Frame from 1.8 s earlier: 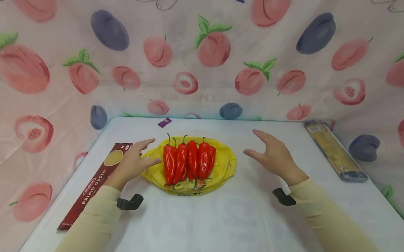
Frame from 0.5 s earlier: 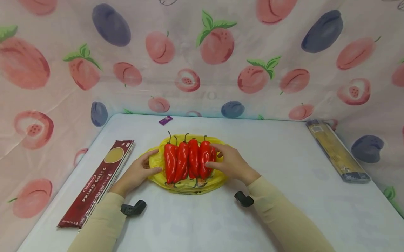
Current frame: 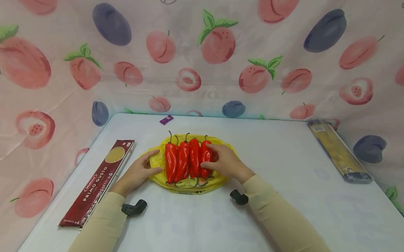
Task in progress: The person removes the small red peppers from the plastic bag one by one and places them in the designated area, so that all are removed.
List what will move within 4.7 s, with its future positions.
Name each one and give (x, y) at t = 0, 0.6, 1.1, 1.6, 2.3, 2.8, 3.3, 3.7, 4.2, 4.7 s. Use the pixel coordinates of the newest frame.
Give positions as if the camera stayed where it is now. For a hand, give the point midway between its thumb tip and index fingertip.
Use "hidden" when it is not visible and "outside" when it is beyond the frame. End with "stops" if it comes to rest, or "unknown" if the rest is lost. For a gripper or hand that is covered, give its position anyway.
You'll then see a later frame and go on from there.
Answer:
red pepper: (206, 157) (206, 157) (208, 155) (217, 149) (252, 149) (272, 151) (287, 153) (299, 154) (310, 156) (316, 158)
right hand: (204, 155) (203, 155) (208, 152) (216, 150) (252, 149) (272, 150) (287, 152) (299, 153) (312, 154) (319, 158)

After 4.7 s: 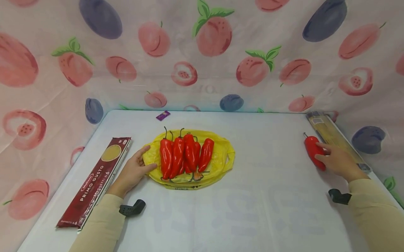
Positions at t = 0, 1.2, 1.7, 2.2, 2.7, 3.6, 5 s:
red pepper: (189, 151) (189, 151) (189, 151) (189, 151) (189, 151) (190, 150) (201, 148)
right hand: (318, 151) (301, 136) (251, 137) (217, 141) (196, 143) (185, 149) (198, 142)

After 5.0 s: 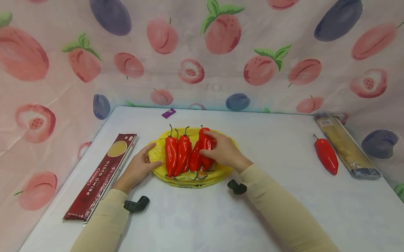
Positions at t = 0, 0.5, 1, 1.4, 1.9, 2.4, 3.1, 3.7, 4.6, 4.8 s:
red pepper: (206, 147) (216, 142) (227, 139) (241, 138) (258, 141) (274, 145) (288, 148) (299, 152) (306, 154) (306, 154)
right hand: (203, 141) (214, 139) (226, 137) (241, 136) (257, 139) (274, 143) (288, 146) (298, 149) (306, 153) (307, 152)

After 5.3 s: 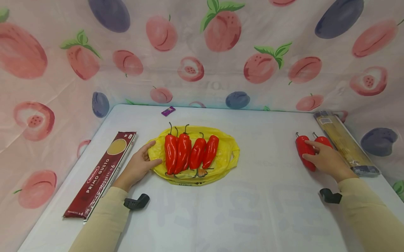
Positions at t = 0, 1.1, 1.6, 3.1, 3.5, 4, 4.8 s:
right hand: (306, 150) (306, 148) (292, 138) (205, 145) (191, 148) (184, 149) (178, 151)

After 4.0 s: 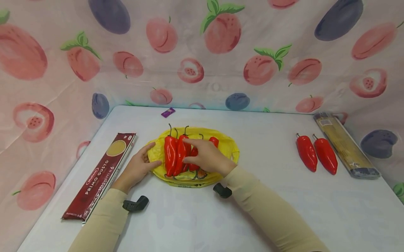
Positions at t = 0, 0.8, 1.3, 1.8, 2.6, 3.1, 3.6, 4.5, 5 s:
long-stemmed red pepper: (182, 153) (181, 153) (183, 152) (186, 150) (206, 146) (224, 142) (241, 143) (270, 149) (280, 153)
right hand: (184, 150) (177, 152) (180, 150) (183, 148) (203, 143) (221, 140) (239, 140) (267, 145) (278, 149)

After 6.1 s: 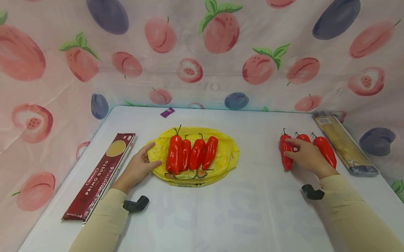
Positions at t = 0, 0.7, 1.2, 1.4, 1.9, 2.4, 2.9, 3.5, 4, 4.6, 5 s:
right hand: (286, 147) (289, 148) (289, 149) (289, 148) (289, 147) (288, 146) (288, 147) (295, 139) (292, 147) (288, 149) (287, 151)

